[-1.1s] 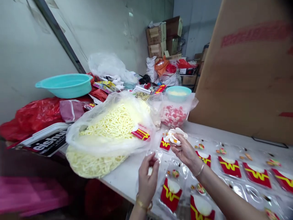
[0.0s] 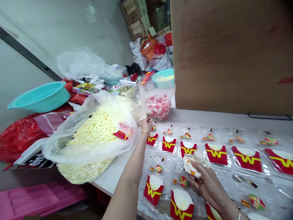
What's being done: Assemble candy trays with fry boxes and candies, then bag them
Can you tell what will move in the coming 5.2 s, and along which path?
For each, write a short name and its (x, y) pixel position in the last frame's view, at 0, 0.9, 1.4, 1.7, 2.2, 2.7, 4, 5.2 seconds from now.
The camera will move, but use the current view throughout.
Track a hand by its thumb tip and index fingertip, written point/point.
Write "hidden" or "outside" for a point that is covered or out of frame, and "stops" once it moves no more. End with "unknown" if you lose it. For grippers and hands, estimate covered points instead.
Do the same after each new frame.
handful of fried-egg candies: (195, 166) (190, 160) (190, 160) (189, 161) (213, 164) (218, 164) (218, 177) (266, 173)
fried-egg candy: (153, 128) (154, 120) stops
fried-egg candy: hidden (187, 150) (167, 129) (167, 126) (168, 121) stops
fried-egg candy: hidden hidden hidden hidden (190, 154) (187, 137) (185, 124) (185, 124)
fried-egg candy: hidden hidden hidden hidden hidden hidden (203, 163) (209, 126)
left hand: (151, 122)/(152, 120) (186, 148)/(184, 149) (169, 131)/(169, 131) (166, 125)/(168, 125) (184, 144)/(186, 143) (187, 138)/(187, 136) (205, 164)/(202, 163) (256, 159)/(245, 156)
right hand: (192, 162)/(193, 165) (187, 157)/(186, 161) (188, 156)/(184, 157) (188, 157)/(184, 156) (209, 159)/(206, 158) (215, 159)/(213, 162) (216, 173)/(211, 167) (264, 166)/(254, 163)

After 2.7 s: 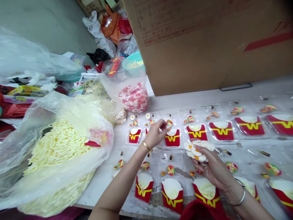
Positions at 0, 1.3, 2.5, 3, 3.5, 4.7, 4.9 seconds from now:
handful of fried-egg candies: (199, 150) (200, 164) (240, 147) (261, 142) (268, 145) (287, 144) (284, 142)
fried-egg candy: (168, 127) (165, 113) stops
fried-egg candy: hidden (185, 154) (187, 110) (187, 110) hidden hidden hidden
fried-egg candy: hidden hidden (228, 138) (246, 129) (208, 104) hidden hidden
left hand: (167, 129)/(168, 127) (187, 154)/(184, 153) (230, 136)/(221, 135) (250, 130)/(243, 126) (209, 104)/(208, 101) (232, 97)/(236, 100) (231, 100)/(239, 102)
right hand: (195, 146)/(194, 148) (198, 161)/(193, 155) (238, 141)/(229, 139) (259, 136)/(253, 135) (268, 140)/(258, 138) (289, 137)/(270, 134) (285, 135)/(265, 132)

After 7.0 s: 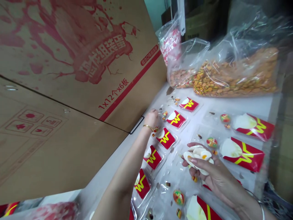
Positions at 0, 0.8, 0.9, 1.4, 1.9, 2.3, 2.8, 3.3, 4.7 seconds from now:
handful of fried-egg candies: (198, 159) (215, 148) (217, 150) (226, 146) (228, 142) (237, 139) (268, 147) (266, 149) (233, 217)
fried-egg candy: hidden (174, 114) (167, 104) (169, 97) (170, 97) (172, 99) stops
fried-egg candy: hidden hidden hidden hidden hidden (214, 138) (207, 115) (212, 115) (216, 118)
left hand: (157, 115)/(160, 115) (179, 114)/(174, 115) (170, 103)/(167, 103) (170, 97)/(169, 98) (171, 97)/(171, 100) (230, 137)/(224, 136) (213, 112)/(213, 112) (232, 121)/(225, 118) (204, 186)/(199, 183)
right hand: (192, 157)/(190, 146) (216, 138)/(205, 137) (218, 138)/(206, 138) (228, 134)/(217, 133) (230, 136)/(225, 131) (235, 132)/(232, 129) (263, 138)/(258, 136) (271, 141)/(261, 137) (223, 203)/(211, 186)

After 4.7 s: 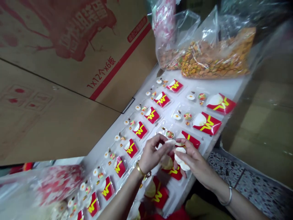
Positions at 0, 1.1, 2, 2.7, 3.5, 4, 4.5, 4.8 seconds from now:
handful of fried-egg candies: (182, 158) (165, 183) (156, 207) outside outside outside outside outside
fried-egg candy: (170, 143) (164, 137) stops
fried-egg candy: hidden hidden (147, 193) (135, 179) (132, 183) (115, 211) outside hidden
left hand: (169, 143)/(167, 143) (147, 163)/(148, 162) (148, 193)/(149, 185) (131, 189)/(137, 181) (131, 189)/(132, 182) (113, 217)/(116, 210) outside unknown
right hand: (177, 151)/(174, 144) (160, 175)/(157, 168) (149, 194)/(151, 184) (137, 218)/(138, 202) outside/(140, 217) outside outside unknown

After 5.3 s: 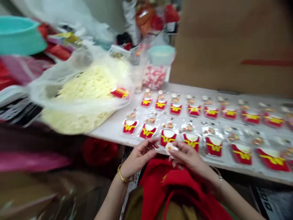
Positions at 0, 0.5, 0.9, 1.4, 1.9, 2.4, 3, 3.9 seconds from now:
handful of fried-egg candies: (172, 149) (223, 144) (230, 139) (226, 137) (207, 135) (208, 133) (201, 132) (189, 126)
fried-egg candy: hidden (215, 139) (207, 117) (207, 122) stops
fried-egg candy: hidden hidden hidden (217, 133) (200, 131) (188, 118) stops
left hand: (155, 152)/(157, 143) (218, 136)/(219, 137) (210, 115)/(210, 115) (221, 126)/(218, 124) (200, 126)/(200, 127) (185, 120)/(189, 121) (166, 110)/(168, 110) (182, 118)/(180, 120)
right hand: (170, 149)/(168, 148) (222, 138)/(214, 138) (231, 134)/(225, 132) (225, 131)/(219, 130) (208, 130)/(203, 128) (209, 128)/(204, 127) (202, 127)/(197, 126) (188, 120)/(184, 122)

